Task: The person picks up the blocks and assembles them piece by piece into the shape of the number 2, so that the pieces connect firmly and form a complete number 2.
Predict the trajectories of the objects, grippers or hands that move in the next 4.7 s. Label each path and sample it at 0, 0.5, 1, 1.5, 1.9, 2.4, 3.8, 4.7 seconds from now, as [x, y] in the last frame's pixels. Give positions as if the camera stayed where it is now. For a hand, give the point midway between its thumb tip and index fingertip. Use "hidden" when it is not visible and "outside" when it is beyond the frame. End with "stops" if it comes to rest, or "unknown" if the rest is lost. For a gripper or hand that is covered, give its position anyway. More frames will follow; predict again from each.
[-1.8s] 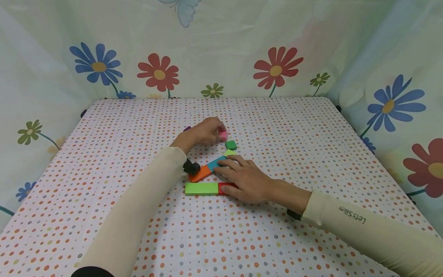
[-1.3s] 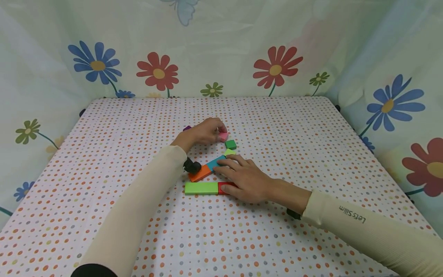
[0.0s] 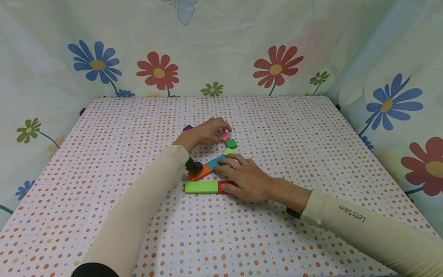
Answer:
purple rectangular block: [188, 128] [188, 128] [188, 128] [188, 128] [191, 133] [191, 132] [201, 129] [206, 134]
left hand: [235, 135] [227, 131] [205, 130] [200, 129] [199, 130] [198, 130] [209, 131] [214, 134]

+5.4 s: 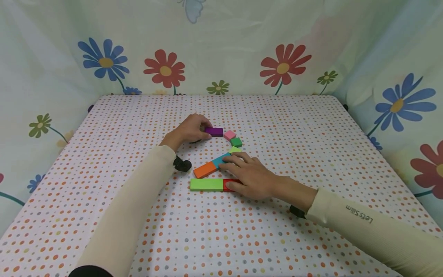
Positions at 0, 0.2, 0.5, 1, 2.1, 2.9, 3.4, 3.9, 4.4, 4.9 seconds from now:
left hand: [221, 133] [221, 133] [221, 133] [222, 130] [213, 132] [208, 137] stops

